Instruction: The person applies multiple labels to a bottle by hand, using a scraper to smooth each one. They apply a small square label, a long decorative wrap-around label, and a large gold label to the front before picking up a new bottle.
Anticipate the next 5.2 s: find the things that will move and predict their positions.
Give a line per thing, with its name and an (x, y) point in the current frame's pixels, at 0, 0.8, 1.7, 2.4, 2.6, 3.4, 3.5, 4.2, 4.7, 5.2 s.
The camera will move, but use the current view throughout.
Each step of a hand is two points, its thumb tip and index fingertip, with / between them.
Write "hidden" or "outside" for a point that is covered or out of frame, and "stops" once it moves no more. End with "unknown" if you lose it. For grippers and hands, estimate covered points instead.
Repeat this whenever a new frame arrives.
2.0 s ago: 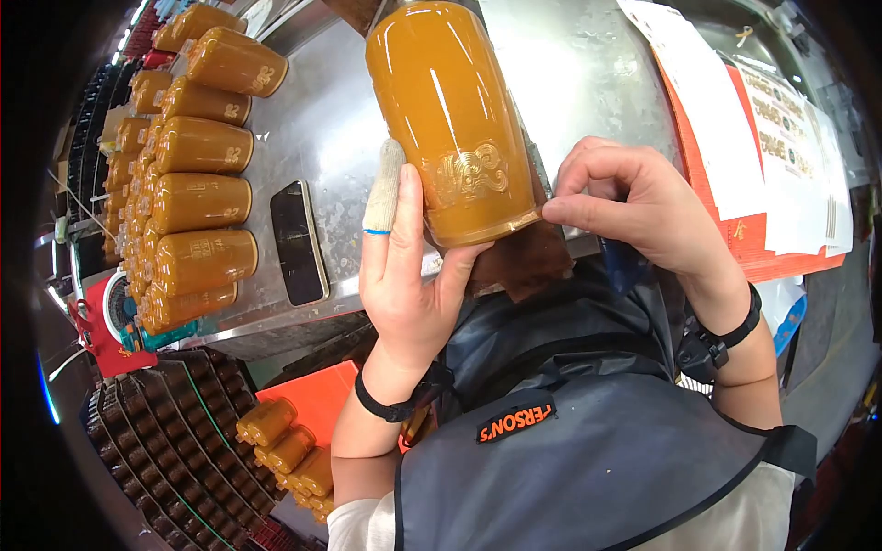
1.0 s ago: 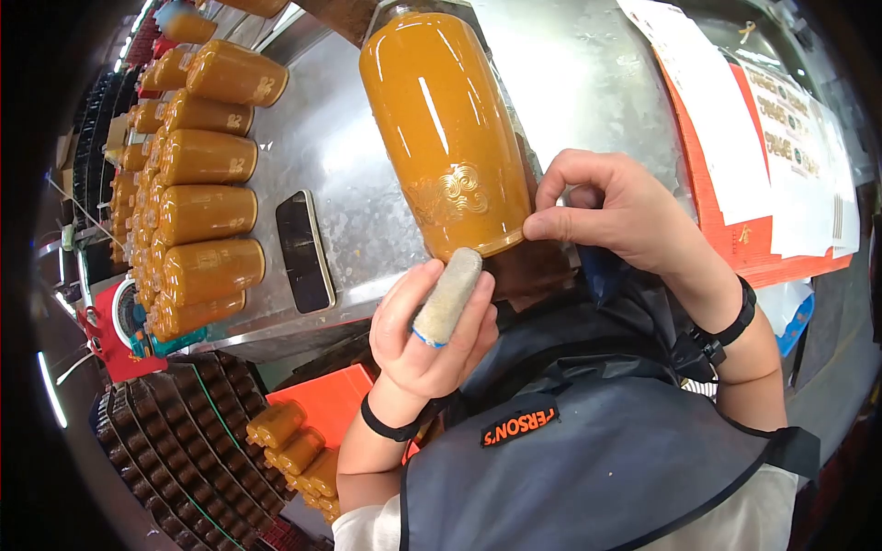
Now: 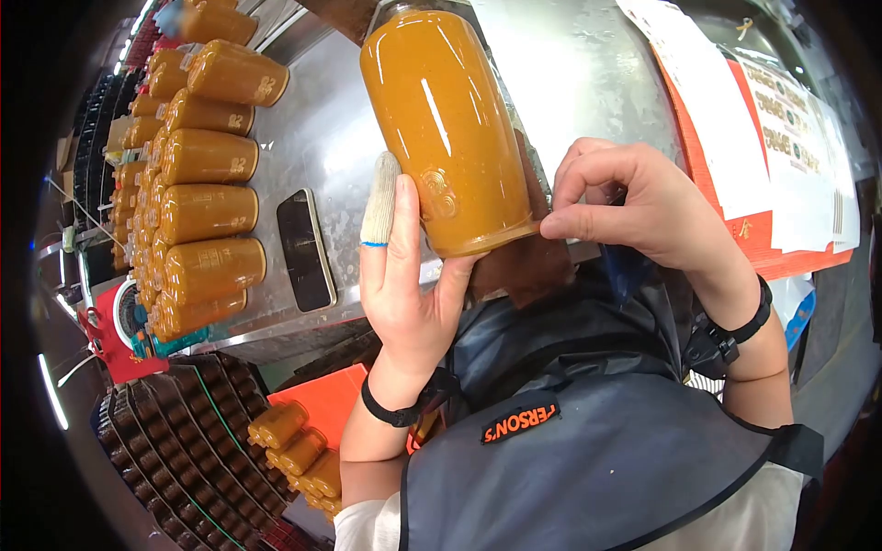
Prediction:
blue scraper: (623, 273) (604, 262) (601, 270) (625, 272) (617, 269) (603, 266) (603, 267) (613, 275) (607, 280) (620, 264)
left hand: (477, 240)/(407, 177) (472, 285)/(442, 245) (510, 247)/(515, 208) (490, 246)/(421, 177) (489, 246)/(418, 181) (504, 276)/(525, 254) (513, 274)/(529, 249) (481, 241)/(418, 177) (474, 239)/(408, 182) (471, 240)/(415, 182)
right hand: (550, 233)/(565, 224) (537, 226)/(552, 220) (529, 224)/(548, 226) (551, 223)/(565, 224) (546, 222)/(560, 222) (532, 220)/(548, 221) (530, 220)/(542, 223) (542, 227)/(553, 227) (529, 227)/(545, 229) (546, 208)/(536, 174)

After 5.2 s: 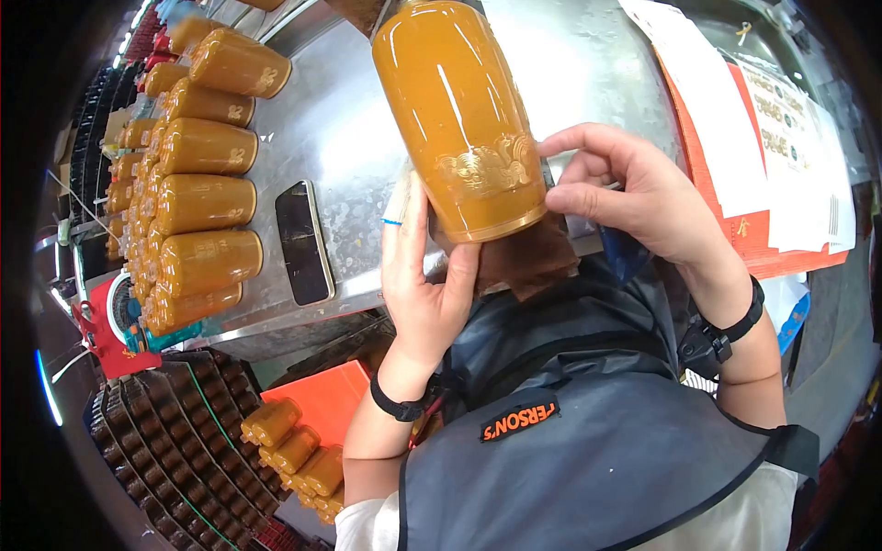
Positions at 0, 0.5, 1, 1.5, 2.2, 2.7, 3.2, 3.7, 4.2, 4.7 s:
blue scraper: (624, 256) (606, 260) (604, 259) (601, 260) (569, 126) (560, 147) (562, 148) (570, 149) (578, 120) (580, 133)
left hand: (476, 230)/(422, 171) (461, 240)/(418, 177) (507, 298)/(494, 254) (498, 297)/(484, 258) (472, 283)/(485, 255) (470, 277)/(492, 257) (468, 283)/(486, 257) (460, 281)/(481, 255) stops
right hand: (552, 200)/(542, 166) (534, 209)/(524, 155) (533, 211)/(521, 153) (532, 213)/(518, 153) (450, 108)/(467, 87) (430, 102)/(472, 86) (425, 106)/(474, 78) (426, 108)/(468, 72) (437, 99)/(478, 82) (437, 114)/(467, 86)

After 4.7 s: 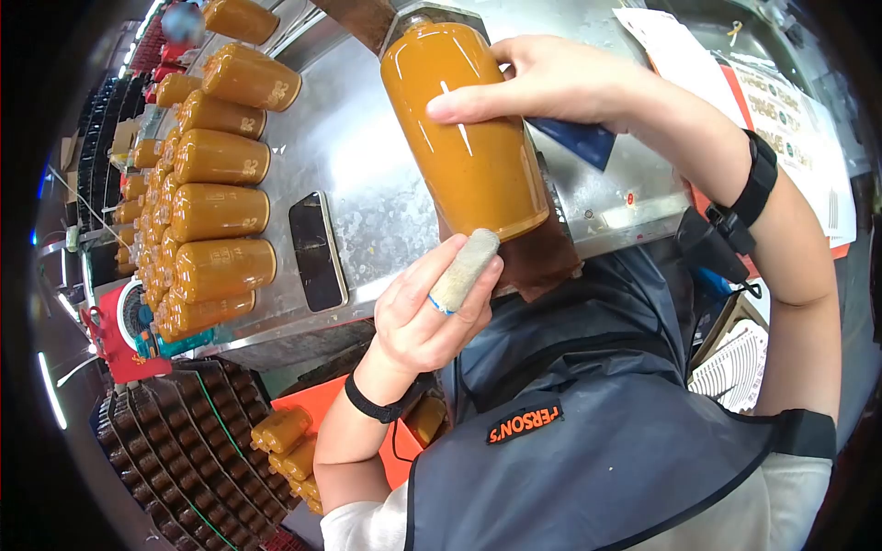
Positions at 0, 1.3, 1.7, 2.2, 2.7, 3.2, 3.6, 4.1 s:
left hand: (468, 282)/(491, 260) (471, 284)/(495, 261) (482, 285)/(506, 260) (483, 276)/(517, 259) (477, 275)/(506, 258) (476, 274)/(509, 259) (466, 277)/(494, 262) (467, 272)/(500, 261)

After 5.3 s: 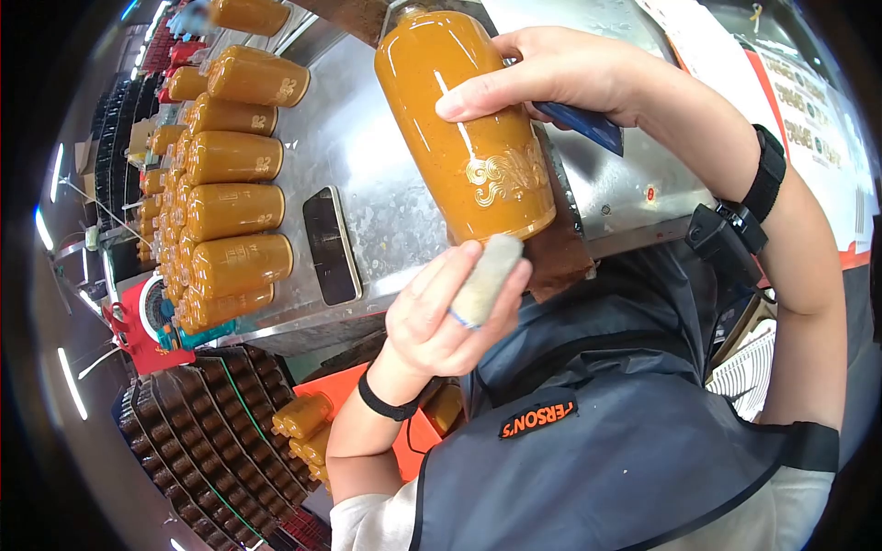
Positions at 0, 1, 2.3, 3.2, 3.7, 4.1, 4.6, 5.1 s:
blue scraper: (583, 125) (582, 124) (581, 126) (582, 128) (581, 136) (573, 89) (564, 87) (567, 97)
left hand: (498, 287)/(520, 265) (508, 293)/(514, 263) (536, 281)/(541, 247) (543, 279)/(553, 246) (540, 274)/(548, 239) (504, 293)/(499, 263) stops
right hand: (452, 127)/(464, 104) (454, 124)/(467, 109) (454, 124)/(468, 109) (439, 121)/(464, 106) (446, 123)/(464, 110) (436, 70)/(466, 99) (432, 69)/(458, 91) (434, 84)/(465, 93)

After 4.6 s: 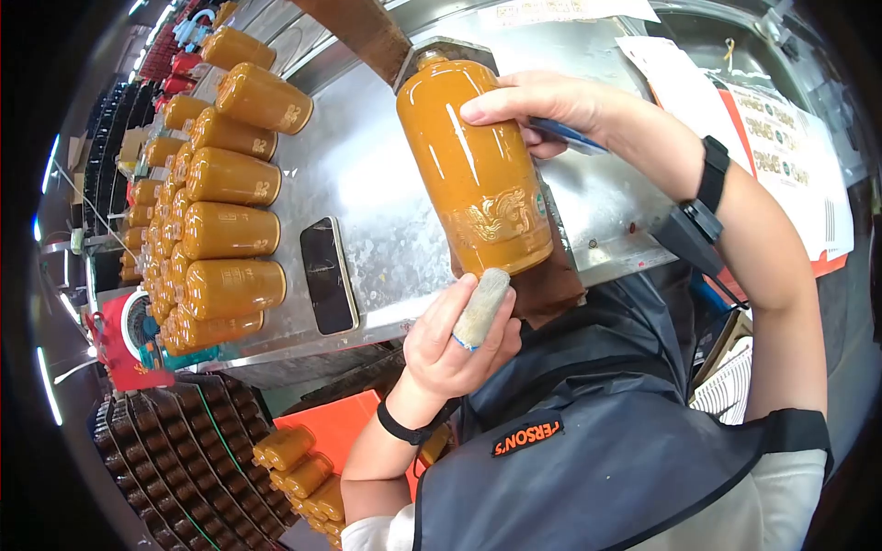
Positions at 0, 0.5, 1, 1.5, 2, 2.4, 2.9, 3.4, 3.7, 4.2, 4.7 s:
amber ceramic bottle: (473, 165) (475, 166) (476, 166) (474, 164) (480, 159) (472, 155) (472, 160) (468, 155) (475, 146) (487, 162) (480, 160)
blue scraper: (565, 135) (566, 144) (570, 142) (564, 172) (554, 181) (724, 87) (720, 95) (764, 155) (810, 276) hidden (834, 291)
white cover paper sheet: (681, 91) (681, 91) (681, 91) (681, 91) (681, 91) (681, 91) (695, 138) (716, 157) (748, 193) hidden hidden
left hand: (504, 317)/(503, 290) (500, 318)/(509, 291) (491, 319)/(499, 293) (493, 314)/(509, 294) (519, 299)/(543, 274) (512, 302)/(534, 282) (518, 304)/(548, 284) (539, 284)/(570, 255) (530, 280)/(557, 254) (480, 300)/(510, 281) (492, 296)/(523, 278)
right hand: (458, 113)/(469, 134) (457, 127)/(474, 136) (447, 134)/(473, 145) (438, 143)/(464, 131) (446, 163)/(487, 138) (668, 33)/(667, 41) (688, 58)/(690, 51) (731, 93)/(729, 86) (801, 220)/(798, 210) unknown

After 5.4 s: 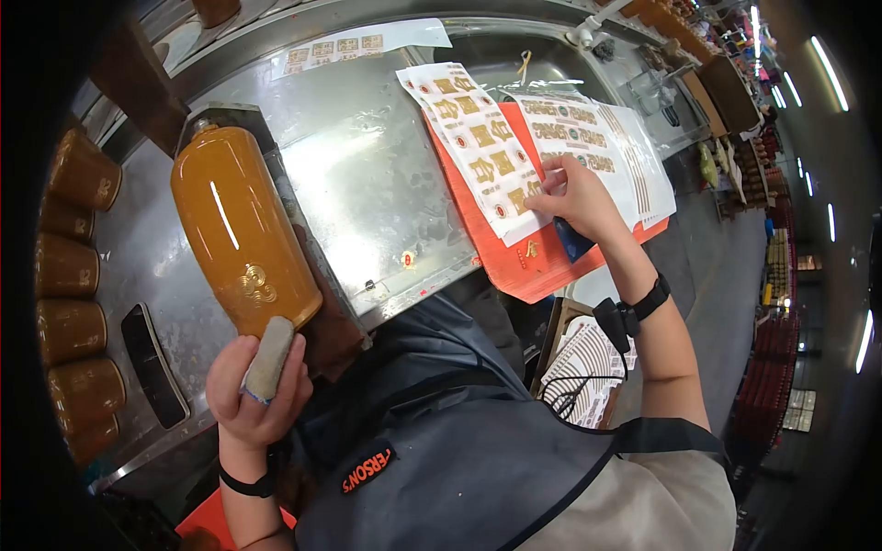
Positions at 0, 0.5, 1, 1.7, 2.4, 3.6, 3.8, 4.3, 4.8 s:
amber ceramic bottle: (243, 231) (242, 227) (238, 236) (235, 237) (226, 246) (208, 232) (208, 232) (208, 232) (211, 242)
blue scraper: (572, 240) (568, 274) hidden hidden hidden hidden hidden (511, 68) (492, 58)
small square gold label: (522, 198) (522, 205) (549, 234) (548, 257) (539, 266) (330, 341) (344, 327) (482, 53) (425, 14)
left hand: (288, 362)/(300, 345) (290, 363)/(299, 347) (295, 376)/(301, 362) (299, 383)/(301, 365) (299, 396)/(302, 379) (317, 354)/(317, 324) (333, 347)/(333, 324) (294, 342)/(163, 268) (284, 316)/(172, 249)
right hand: (531, 201)/(545, 171) (534, 230)/(531, 198) (541, 294)/(549, 243) (538, 309)/(536, 276) (536, 303)/(526, 286) (368, 305)/(349, 292) (380, 289)/(362, 280) (491, 42)/(489, 44) (448, 0)/outside

